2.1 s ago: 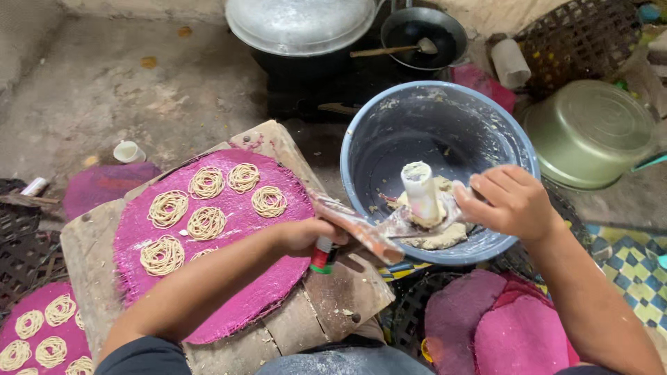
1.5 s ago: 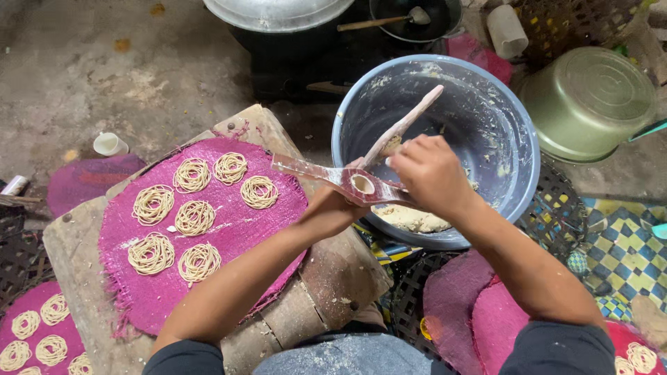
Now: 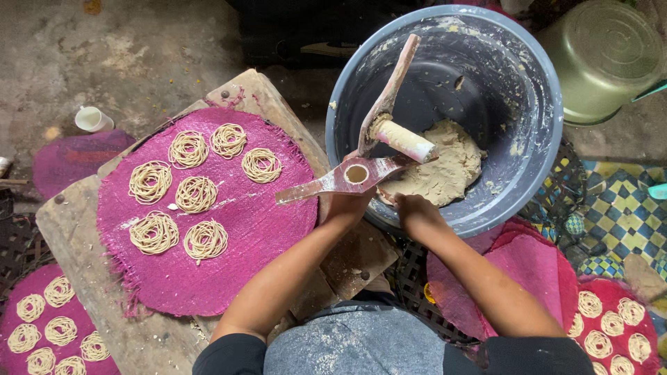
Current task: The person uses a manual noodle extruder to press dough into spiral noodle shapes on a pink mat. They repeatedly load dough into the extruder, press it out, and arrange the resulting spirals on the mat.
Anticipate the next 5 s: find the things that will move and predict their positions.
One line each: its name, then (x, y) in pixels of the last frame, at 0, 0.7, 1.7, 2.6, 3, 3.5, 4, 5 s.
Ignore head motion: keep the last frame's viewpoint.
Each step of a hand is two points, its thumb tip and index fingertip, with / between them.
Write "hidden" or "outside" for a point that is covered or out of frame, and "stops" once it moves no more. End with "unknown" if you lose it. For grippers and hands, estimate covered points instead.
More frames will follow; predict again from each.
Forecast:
wooden extruder base with barrel and nozzle: (356, 175) (259, 223) (131, 288) (109, 310) (94, 315) (54, 314) (60, 314) (110, 328)
wooden extruder plunger with white piston: (375, 123) (280, 172) (132, 226) (101, 243) (79, 249) (2, 263) (10, 260) (102, 263)
narrow wooden spatula: (392, 198) (373, 184) (259, 196) (252, 187) (256, 196) (241, 241) (238, 234) (231, 211)
left hand: (381, 178)/(367, 154) (287, 230)/(269, 196) (149, 283)/(119, 263) (133, 298)/(88, 281) (119, 301)/(70, 284) (82, 311)/(10, 301) (84, 312)/outside (138, 317)/(87, 292)
right hand: (398, 199)/(399, 205) (357, 209)/(350, 196) (119, 304)/(106, 289) (153, 284)/(136, 272) (148, 297)/(151, 268) (195, 292)/(170, 279) (187, 295)/(167, 282) (123, 333)/(131, 313)

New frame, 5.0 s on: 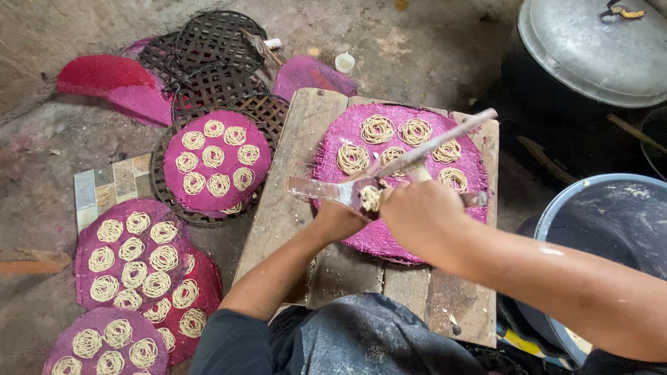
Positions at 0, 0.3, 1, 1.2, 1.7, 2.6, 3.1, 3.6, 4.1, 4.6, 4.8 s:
wooden extruder base with barrel and nozzle: (365, 197) (327, 182) (267, 209) (255, 207) (258, 205) (316, 184) (326, 185) (329, 187) (324, 179) (324, 179) (329, 185)
wooden extruder plunger with white piston: (409, 159) (358, 143) (290, 157) (274, 155) (278, 155) (334, 141) (346, 135) (361, 136) (345, 130) (343, 125) (348, 130)
narrow wooden spatula: (438, 199) (500, 207) (573, 266) stops
left hand: (385, 207)/(378, 166) (343, 198)/(338, 172) (293, 214)/(289, 199) (282, 207)/(274, 193) (281, 207)/(269, 191) (330, 192)/(317, 155) (329, 193)/(322, 162) (340, 188)/(333, 156) (341, 180)/(328, 158) (334, 185)/(327, 158) (337, 186)/(331, 160)
right hand: (403, 209)/(411, 203) (532, 230)/(530, 209) (392, 188)/(397, 183) (375, 184)/(377, 180) (359, 192)/(356, 184) (348, 198)/(317, 191) (360, 208)/(336, 186) (352, 194)/(332, 180) (358, 198)/(334, 175) (366, 207)/(335, 184) (368, 193)/(334, 179)

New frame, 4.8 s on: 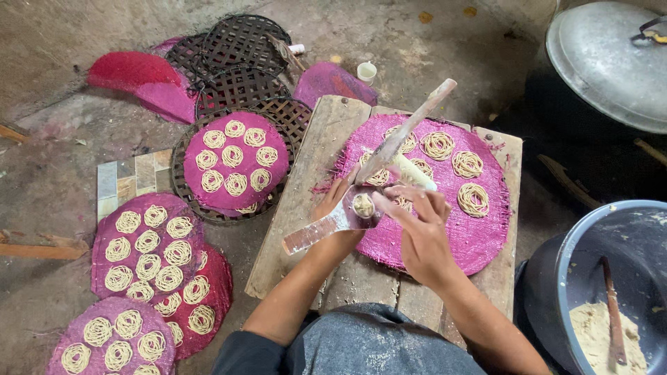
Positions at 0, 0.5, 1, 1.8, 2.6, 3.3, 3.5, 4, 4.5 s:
wooden extruder base with barrel and nozzle: (362, 206) (398, 244) (378, 263) (366, 207) (355, 156) (366, 155) (374, 159) (410, 196) (454, 184)
wooden extruder plunger with white piston: (386, 152) (466, 219) (430, 282) (416, 186) (381, 137) (394, 138) (399, 142) (449, 178) (481, 177)
left hand: (370, 208)/(366, 182) (404, 272)/(416, 257) (391, 279)/(395, 259) (297, 129)/(351, 90) (297, 92)/(306, 87) (328, 86)/(356, 89) (342, 135)/(360, 149) (336, 123)/(385, 116) (418, 105)/(434, 115)
right hand: (405, 220)/(371, 204) (513, 230)/(497, 170) (423, 288)/(429, 277) (449, 190)/(406, 236) (405, 158)/(419, 171) (418, 158)/(433, 162) (421, 160)/(433, 162) (478, 202)/(453, 223) (501, 201)/(497, 218)

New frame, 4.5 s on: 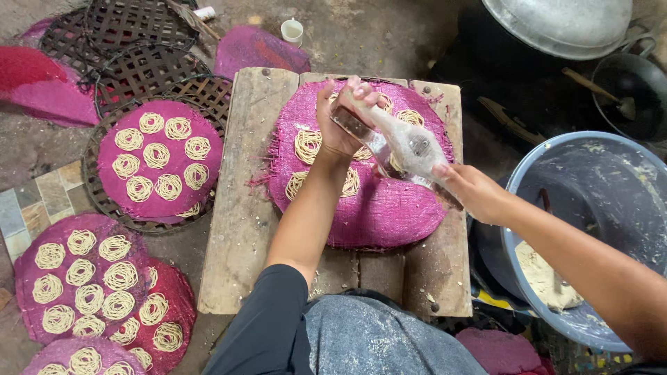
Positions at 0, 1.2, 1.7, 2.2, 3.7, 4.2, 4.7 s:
wooden extruder base with barrel and nozzle: (390, 158) (416, 152) (438, 154) (447, 204) (482, 177) (429, 241) (411, 239)
wooden extruder plunger with white piston: (416, 147) (443, 139) (472, 147) (474, 197) (514, 180) (451, 224) (430, 225)
left hand: (332, 75)/(353, 85) (389, 118)/(399, 133) (402, 147)/(401, 134) (402, 124)/(421, 143) (462, 179)/(455, 178) (358, 156)/(390, 174) (341, 170)/(360, 185)
right hand: (440, 168)/(440, 183) (468, 156)/(457, 160) (491, 166)/(472, 188) (492, 214)/(489, 239) (536, 204)/(516, 205) (479, 232)/(476, 267) (453, 241)/(459, 239)

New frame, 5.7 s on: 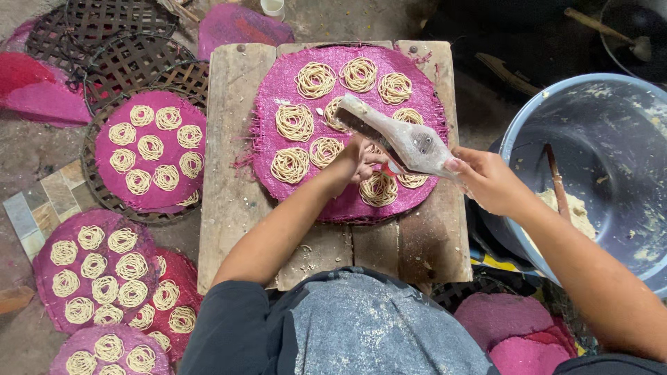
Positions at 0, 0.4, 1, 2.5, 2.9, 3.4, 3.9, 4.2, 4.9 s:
wooden extruder base with barrel and nozzle: (400, 158) (426, 133) (480, 177) (427, 280) (519, 151) (546, 161) (504, 194) (495, 193) (493, 205)
wooden extruder plunger with white piston: (421, 146) (458, 138) (515, 174) (465, 308) (632, 267) (602, 145) (552, 176) (542, 173) (540, 184)
narrow wooden spatula: (560, 193) (560, 193) (560, 193) (560, 193) (560, 193) hidden hidden hidden (503, 261)
left hand: (359, 121)/(380, 139) (365, 170)/(373, 137) (340, 168)/(349, 143) (419, 291)/(440, 276) (514, 181)/(533, 183) (548, 188)/(552, 181) (514, 217)/(516, 208) (506, 217)/(503, 214) (505, 226)/(508, 208)
right hand: (449, 161)/(439, 161) (476, 165)/(453, 156) (515, 220)/(482, 192) (500, 324)/(488, 309) outside (586, 190)/(609, 181) (563, 218)/(570, 211) (547, 207)/(544, 199) (515, 272)/(515, 267)

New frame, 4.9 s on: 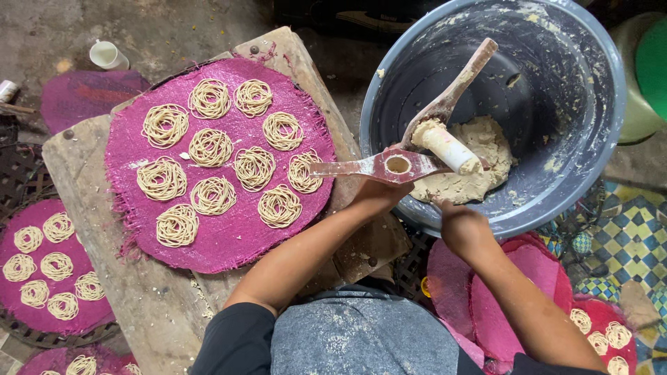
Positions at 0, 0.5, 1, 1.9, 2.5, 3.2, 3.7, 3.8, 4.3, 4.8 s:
wooden extruder base with barrel and nozzle: (397, 166) (379, 145) (367, 168) (405, 93) (407, 73) (366, 52) (289, 200) (249, 222) (107, 294) (185, 265)
wooden extruder plunger with white piston: (427, 127) (406, 103) (410, 127) (455, 55) (440, 11) outside (334, 150) (285, 189) (42, 365) (200, 222)
narrow wooden spatula: (438, 204) (438, 218) (462, 180) (511, 91) (448, 86) (431, 130) (428, 202) (428, 202) hidden hidden
left hand: (416, 181)/(412, 162) (403, 159)/(397, 139) (386, 180)/(388, 139) (415, 118)/(418, 93) (412, 88)/(401, 13) (382, 73)/outside (289, 234)/(312, 214) (272, 264)/(281, 228) (164, 301)/(147, 282) outside
right hand: (448, 213)/(447, 208) (447, 229)/(439, 218) (487, 183)/(462, 172) (542, 97)/(537, 84) (466, 122)/(466, 91) (446, 159)/(438, 138) (377, 149)/(357, 66) (295, 157)/(280, 71) (89, 360)/outside (217, 213)/(240, 262)

